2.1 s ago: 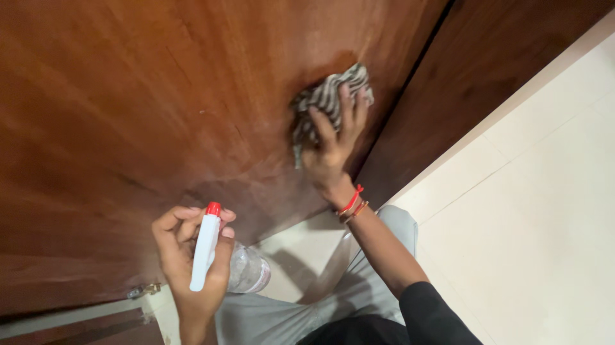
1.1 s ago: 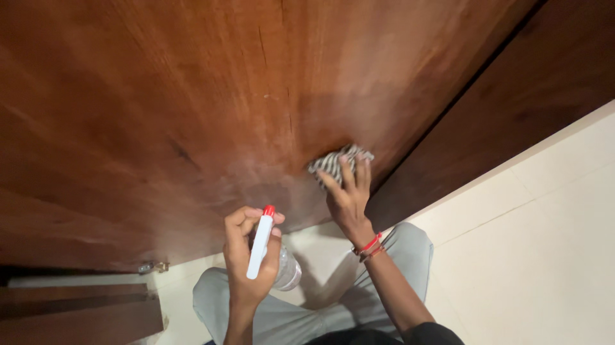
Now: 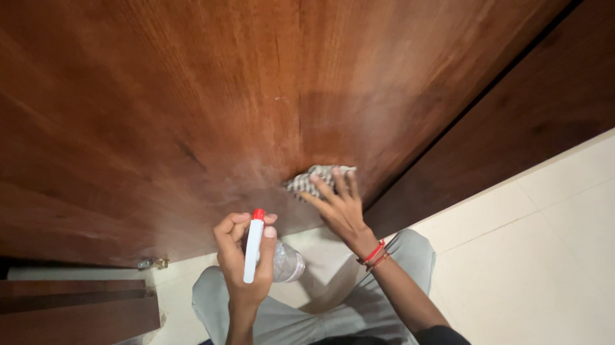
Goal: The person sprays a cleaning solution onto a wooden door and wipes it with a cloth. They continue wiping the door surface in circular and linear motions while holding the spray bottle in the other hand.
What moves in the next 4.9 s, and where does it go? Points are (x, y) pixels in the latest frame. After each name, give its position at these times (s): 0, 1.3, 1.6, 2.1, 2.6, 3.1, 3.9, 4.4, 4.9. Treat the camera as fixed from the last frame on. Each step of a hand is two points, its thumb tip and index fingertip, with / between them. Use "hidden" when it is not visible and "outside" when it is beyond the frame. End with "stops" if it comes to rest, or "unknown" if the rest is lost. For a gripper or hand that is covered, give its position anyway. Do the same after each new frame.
clear spray bottle with white head and red nozzle: (265, 254) (260, 257) (253, 261) (253, 259) (245, 258) (241, 262) (246, 264) stops
checkered cleaning cloth: (319, 181) (318, 127) (315, 164) (270, 169) (300, 91) (319, 96) (313, 97) (292, 151) (241, 181)
left hand: (270, 229)/(246, 214) (272, 238)/(250, 227) (262, 239)/(242, 229) (258, 235)/(236, 225) (253, 237)/(228, 229) (249, 241)/(226, 234) (255, 242)/(232, 235) (255, 244)/(232, 235) (251, 247)/(226, 238)
right hand: (321, 195)/(300, 186) (315, 151)/(300, 139) (314, 177)/(295, 173) (280, 185)/(262, 180) (282, 129)/(268, 115) (299, 136)/(288, 116) (305, 131)/(281, 108) (288, 167)/(267, 159) (254, 193)/(230, 191)

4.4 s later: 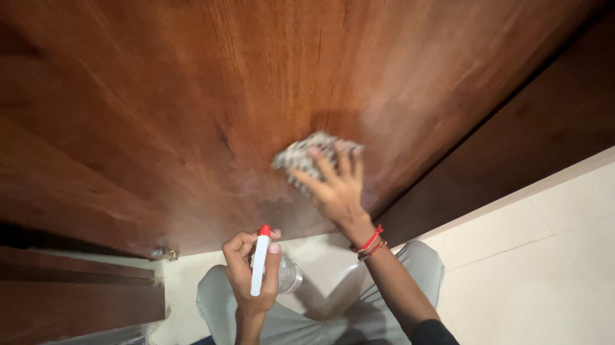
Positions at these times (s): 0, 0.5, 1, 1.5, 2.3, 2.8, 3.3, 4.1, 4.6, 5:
clear spray bottle with white head and red nozzle: (268, 266) (267, 267) (268, 267) (262, 270) (259, 268) (265, 274) (272, 276) (273, 283) (273, 287) (271, 291)
checkered cleaning cloth: (314, 159) (264, 185) (299, 148) (339, 168) (363, 163) (342, 183) (336, 177) (406, 153) (399, 137) (488, 64)
left hand: (275, 245)/(254, 235) (272, 247)/(249, 237) (273, 248)/(252, 240) (268, 251)/(246, 242) (264, 249)/(243, 243) (265, 256)/(244, 248) (273, 261)/(252, 252) (272, 267)/(251, 260) (274, 272)/(253, 267) (277, 276)/(255, 268)
right hand: (309, 174)/(291, 165) (275, 198)/(253, 193) (293, 174)/(276, 165) (329, 182)/(314, 175) (356, 182)/(341, 165) (337, 197)/(323, 184) (341, 191)/(325, 178) (392, 157)/(435, 142) (374, 155)/(395, 131) (479, 90)/(537, 44)

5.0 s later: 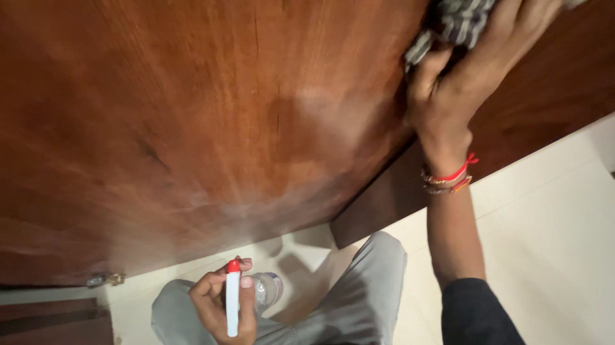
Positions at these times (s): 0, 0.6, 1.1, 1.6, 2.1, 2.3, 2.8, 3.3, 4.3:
clear spray bottle with white head and red nozzle: (244, 296) (252, 281) (259, 282) (265, 283) (264, 280) (251, 278) (217, 282) (198, 292) (183, 294)
checkered cleaning cloth: (456, 21) (355, 146) (330, 161) (312, 175) (294, 186) (286, 178) (265, 168) (278, 178) (183, 159)
left hand: (249, 278)/(223, 275) (252, 265)/(225, 264) (261, 266)/(237, 263) (269, 268)/(246, 265) (270, 262)/(249, 257) (257, 258)/(237, 253) (227, 258)/(204, 252) (198, 262)/(171, 258) (182, 270)/(151, 274)
right hand: (446, 53)/outside (347, 167)/(360, 134) (331, 178)/(346, 148) (314, 188)/(321, 160) (299, 197)/(289, 176) (293, 194)/(280, 176) (268, 180)/(245, 183) (273, 186)/(254, 189) (200, 200)/(159, 196)

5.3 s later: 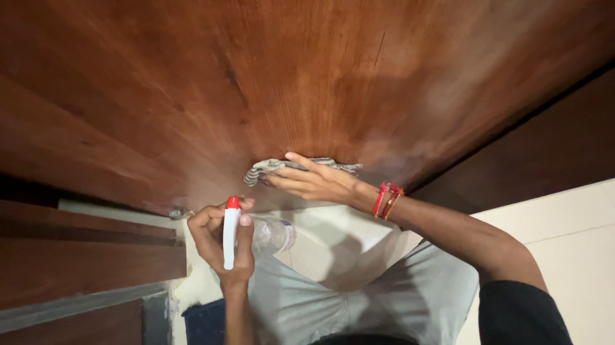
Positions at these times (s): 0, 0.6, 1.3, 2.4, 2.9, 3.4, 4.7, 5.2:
clear spray bottle with white head and red nozzle: (248, 234) (258, 232) (256, 235) (254, 236) (273, 226) (279, 211) (280, 207) (285, 210)
checkered cleaning cloth: (296, 170) (285, 159) (267, 152) (317, 160) (335, 166) (376, 105) (453, 54) (490, 89)
left hand: (246, 214)/(221, 211) (255, 215)/(232, 212) (255, 219)/(231, 216) (253, 217)/(230, 214) (274, 207)/(251, 203) (288, 190)/(267, 181) (283, 179)/(260, 171) (283, 181)/(262, 174)
right hand: (294, 182)/(261, 176) (284, 174)/(257, 166) (266, 170)/(240, 160) (328, 175)/(304, 169) (336, 180)/(315, 172) (365, 133)/(348, 117) (450, 87)/(441, 56) (479, 112)/(489, 81)

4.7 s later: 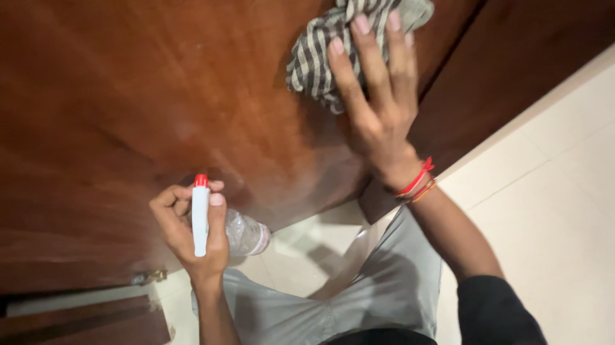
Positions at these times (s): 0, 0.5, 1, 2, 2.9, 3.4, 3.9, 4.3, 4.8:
clear spray bottle with white head and red nozzle: (218, 225) (226, 227) (232, 227) (293, 223) (315, 231) (311, 233) (313, 227) (336, 222) (327, 213)
checkered cleaning cloth: (348, 48) (391, 75) (389, 101) (530, 25) (445, 122) (393, 148) (396, 131) (399, 143) (385, 163)
left hand: (216, 195)/(188, 191) (219, 197)/(194, 195) (223, 196)/(201, 196) (303, 201)/(281, 190) (331, 212)/(310, 200) (327, 216)/(310, 205) (329, 215)/(314, 205) (348, 211)/(336, 202) (340, 202)/(326, 194)
right hand: (354, 79)/(336, 51) (389, 98)/(386, 69) (401, 117)/(394, 87) (536, 82)/(553, 21) (449, 144)/(446, 110) (401, 174)/(390, 146) (403, 161)/(396, 130) (407, 174)/(399, 144) (397, 188)/(383, 159)

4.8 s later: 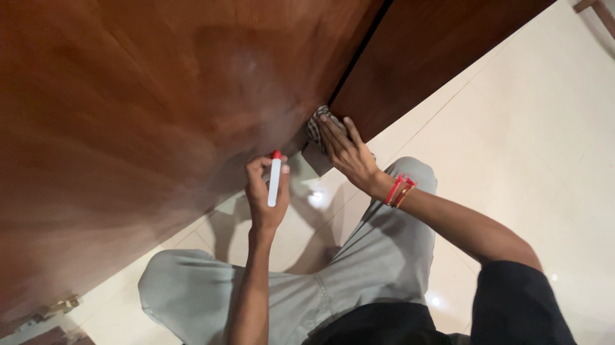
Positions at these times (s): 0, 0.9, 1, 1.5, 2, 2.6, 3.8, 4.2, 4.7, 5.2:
clear spray bottle with white head and red nozzle: (275, 180) (271, 182) (269, 179) (271, 181) (275, 182) (279, 180) (276, 183) (279, 183) (281, 179) (292, 178)
checkered cleaning cloth: (324, 126) (341, 107) (353, 94) (331, 118) (331, 116) (344, 107) (335, 121) (371, 89) (342, 106) (339, 102)
left hand: (285, 167)/(270, 162) (279, 168)/(265, 164) (279, 168)/(264, 164) (280, 168)/(267, 163) (285, 169)/(271, 165) (288, 168)/(274, 163) (284, 170)/(272, 166) (287, 170)/(274, 165) (290, 167)/(276, 161) (305, 171)/(290, 162)
right hand: (338, 148)/(321, 122) (352, 143)/(340, 111) (359, 132)/(348, 101) (349, 149)/(333, 121) (344, 146)/(330, 118) (352, 138)/(342, 110) (348, 149)/(335, 122) (374, 118)/(369, 85) (349, 135)/(339, 106) (346, 129)/(337, 100)

